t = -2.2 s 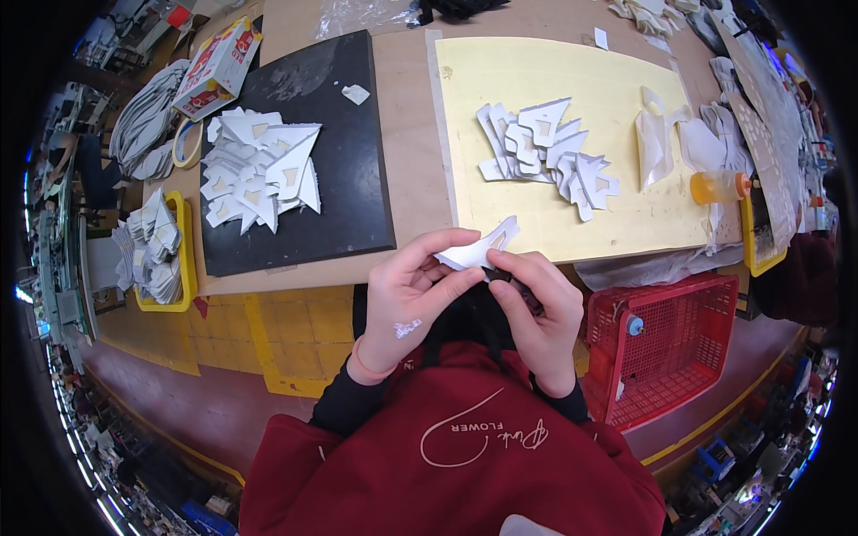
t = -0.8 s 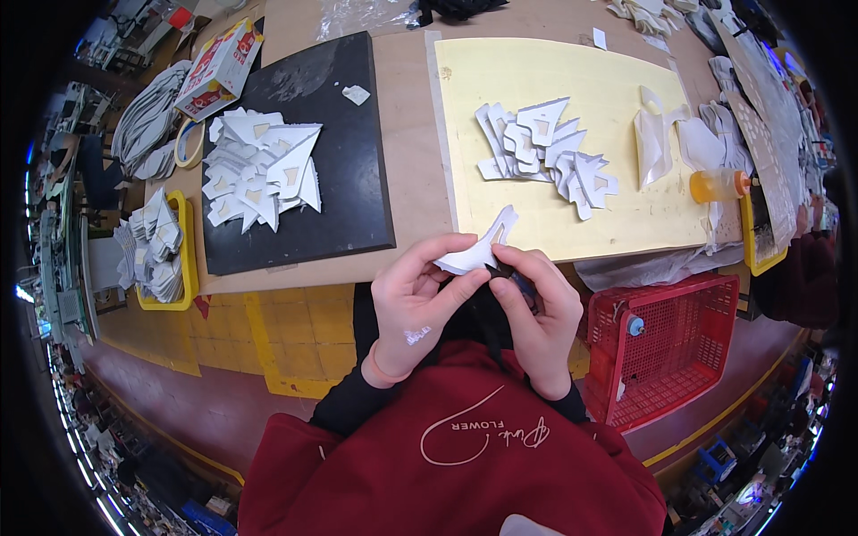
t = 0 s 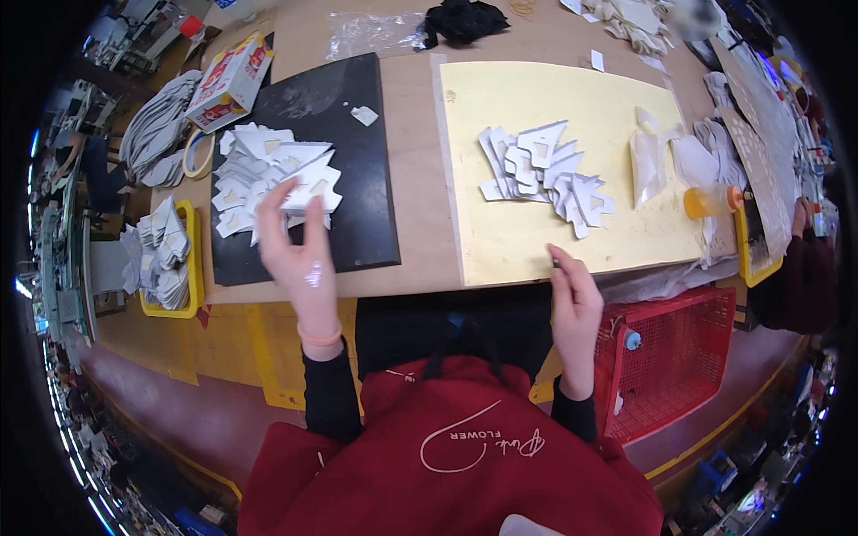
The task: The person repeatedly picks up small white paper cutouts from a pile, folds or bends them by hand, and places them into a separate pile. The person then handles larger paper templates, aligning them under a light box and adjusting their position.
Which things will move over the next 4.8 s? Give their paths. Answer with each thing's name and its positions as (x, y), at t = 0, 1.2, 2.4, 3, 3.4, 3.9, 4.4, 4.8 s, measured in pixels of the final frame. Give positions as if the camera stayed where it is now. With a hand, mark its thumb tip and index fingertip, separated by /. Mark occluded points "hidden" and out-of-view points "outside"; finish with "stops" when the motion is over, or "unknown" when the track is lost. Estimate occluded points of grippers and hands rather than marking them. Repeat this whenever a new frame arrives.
small dark thread snips: (556, 265) (541, 291) (501, 305) (502, 307) (501, 307) (501, 304) (487, 275) (488, 291)
white cutout with mesh window: (314, 185) (320, 199) (480, 254) stops
left hand: (322, 197)/(303, 180) (316, 213)/(305, 193) (455, 303)/(443, 276) (456, 304)/(437, 287) (457, 305)/(436, 286) (454, 303)/(435, 288) (455, 296)/(439, 282) (457, 294)/(442, 278)
right hand: (558, 271)/(553, 246) (520, 294)/(522, 269) (479, 307)/(483, 275) (478, 308)/(483, 274) (481, 309)/(482, 276) (479, 306)/(482, 275) (481, 300)/(470, 271) (481, 299)/(476, 272)

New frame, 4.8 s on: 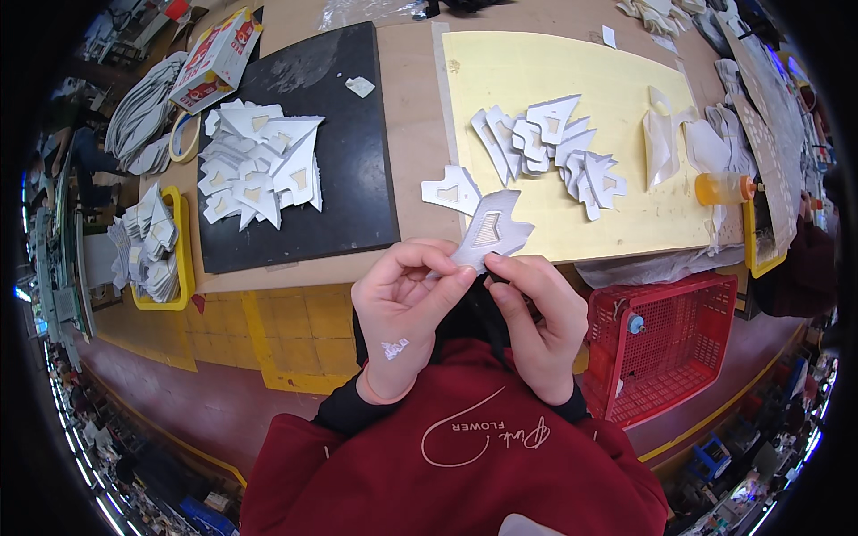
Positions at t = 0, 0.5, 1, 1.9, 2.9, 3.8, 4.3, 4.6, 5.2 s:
small dark thread snips: (499, 277) (498, 279) (500, 276) (499, 261) hidden (565, 272) (579, 276) (549, 261) (537, 282)
white cutout with mesh window: (491, 232) (491, 231) (492, 229) (492, 226) (304, 181) stops
white cutout with mesh window: (452, 190) (452, 190) (452, 190) (452, 190) (452, 190) (524, 268) (540, 259) (524, 269) (502, 266)
left hand: (465, 281)/(449, 264) (464, 283)/(451, 268) (467, 282)/(453, 266) (468, 278)/(454, 262) (437, 223)/(436, 196) (510, 279)/(516, 245) (524, 290)/(520, 273) (512, 293)/(499, 281) (491, 272)/(490, 262)
right hand: (490, 285)/(486, 256) (489, 286)/(485, 258) (491, 282)/(487, 254) (493, 282)/(488, 251) (535, 293)/(510, 251) (530, 259)/(531, 261) (543, 252)/(549, 267) (527, 251)/(512, 268) (504, 272)/(509, 247)

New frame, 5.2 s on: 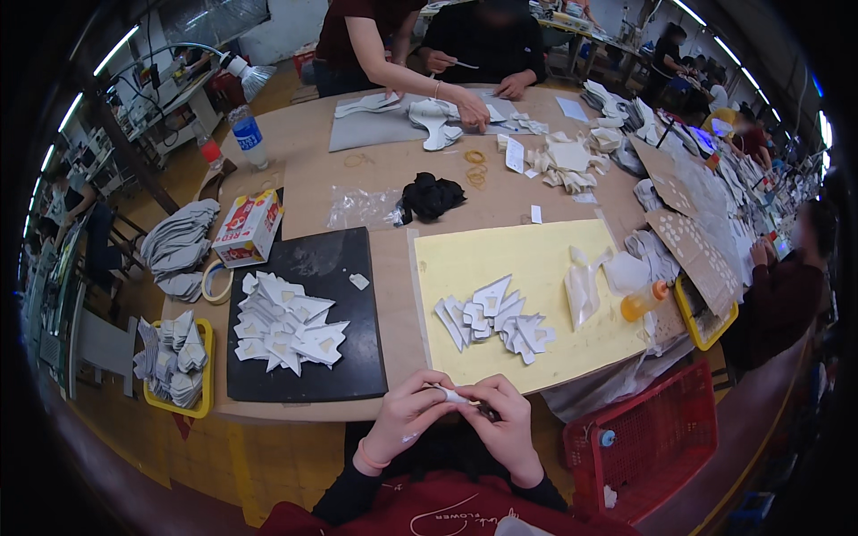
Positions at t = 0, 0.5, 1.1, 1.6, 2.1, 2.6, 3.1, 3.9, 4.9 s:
small dark thread snips: (487, 410) (502, 381) (477, 398) (472, 392) (468, 378) (469, 387) (478, 391) (478, 394) (470, 381)
white cutout with mesh window: (454, 397) (450, 381) (452, 380) (451, 379) (453, 376) (452, 378) (454, 375) (454, 384) (453, 372)
left hand: (453, 408)/(452, 401) (442, 387)/(439, 384) (453, 393)/(444, 387) (453, 392)/(444, 386) (455, 385)/(448, 378) (454, 389)/(450, 381) (450, 386)/(447, 376) (451, 392)/(450, 385) (452, 395)/(447, 390)
right hand: (462, 406)/(464, 388) (484, 378)/(490, 345) (470, 403)/(468, 377) (469, 399)/(465, 375) (470, 392)/(462, 376) (471, 393)/(462, 374) (465, 393)/(461, 369) (465, 391)/(470, 381) (470, 398)/(462, 379)

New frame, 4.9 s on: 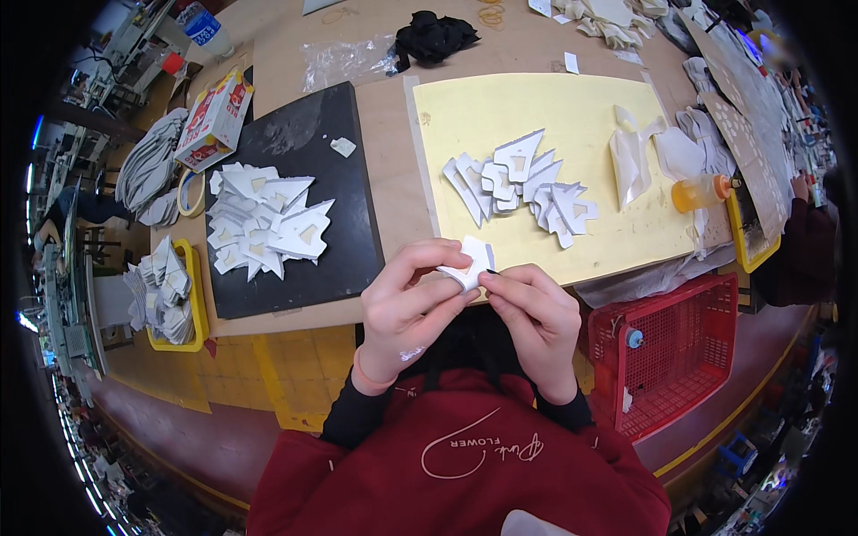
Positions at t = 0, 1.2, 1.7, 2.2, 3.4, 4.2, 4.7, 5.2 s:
small dark thread snips: (493, 275) (439, 332) (500, 315) (522, 307) (538, 299) (525, 292) (519, 312) (520, 309)
white cutout with mesh window: (469, 264) (399, 217) (318, 221) stops
white cutout with mesh window: hidden hidden (463, 191) (458, 238) (490, 283) (482, 288) stops
white cutout with mesh window: hidden hidden (477, 182) (466, 224) (458, 230) stops
left hand: (469, 293)/(462, 287) (404, 240)/(394, 242) (409, 202)/(372, 161) (443, 237)/(439, 226) (483, 311)/(496, 275) (468, 296)/(469, 280) stops
right hand: (492, 297)/(482, 273) (453, 337)/(431, 313) (481, 318)/(473, 288) (507, 311)/(502, 282) (503, 295)/(514, 251) (509, 291)/(503, 256) (495, 309)/(489, 290) (497, 308)/(489, 290)

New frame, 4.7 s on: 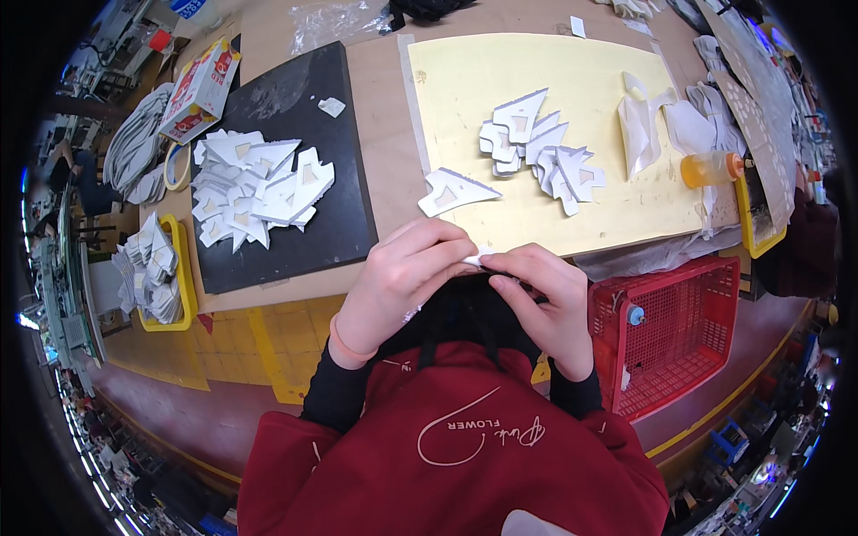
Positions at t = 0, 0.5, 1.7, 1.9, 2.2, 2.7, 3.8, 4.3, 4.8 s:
small dark thread snips: (520, 283) (521, 280) (504, 267) (514, 282) (491, 291) (451, 306) (537, 264) (501, 274) (513, 277)
white cutout with mesh window: (475, 259) (478, 252) (483, 235) (482, 237) (463, 217) (288, 187) stops
white cutout with mesh window: (454, 192) (454, 192) (454, 192) (454, 192) (454, 192) (454, 192) (491, 253) (474, 265) (467, 268)
left hand: (465, 268)/(466, 251) (466, 270)/(468, 250) (477, 268)/(483, 244) (476, 266)/(482, 245) (463, 243)/(461, 217) (299, 197)/(291, 185) (490, 270)/(489, 239) (471, 273)/(474, 258) (471, 277)/(467, 266)
right hand: (494, 279)/(488, 258) (496, 278)/(487, 259) (506, 274)/(493, 250) (517, 266)/(495, 250) (482, 295)/(473, 275) (464, 318)/(442, 286) (508, 263)/(498, 251) (496, 277)/(487, 248) (492, 284)/(482, 259)

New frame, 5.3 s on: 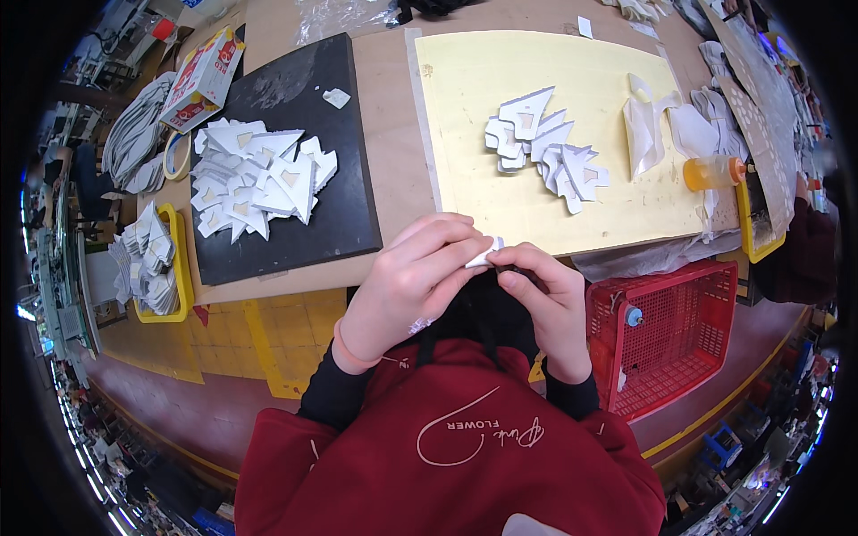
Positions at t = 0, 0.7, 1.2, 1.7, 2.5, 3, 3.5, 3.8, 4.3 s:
small dark thread snips: (528, 277) (458, 293) (538, 273) (573, 287) (550, 268) (548, 259) (537, 264) (531, 266) (521, 270)
white cutout with mesh window: (484, 252) (455, 200) (290, 160) stops
white cutout with mesh window: (526, 114) (526, 114) (526, 114) (505, 195) (495, 250) (474, 256) (468, 261) (477, 245) (467, 224)
left hand: (473, 270)/(482, 245) (450, 223)/(441, 192) (456, 147)/(438, 122) (489, 188)/(493, 172) (502, 280)/(496, 244) (466, 265)/(471, 244) (468, 268)/(468, 255) (468, 265)/(476, 244) (470, 251)/(469, 219)
right hand: (499, 276)/(489, 256) (444, 312)/(418, 289) (513, 276)/(516, 240) (527, 290)/(555, 233) (504, 262)/(497, 259) (513, 271)/(522, 219) (492, 281)/(484, 255) (497, 276)/(486, 253) (519, 258)/(504, 234)

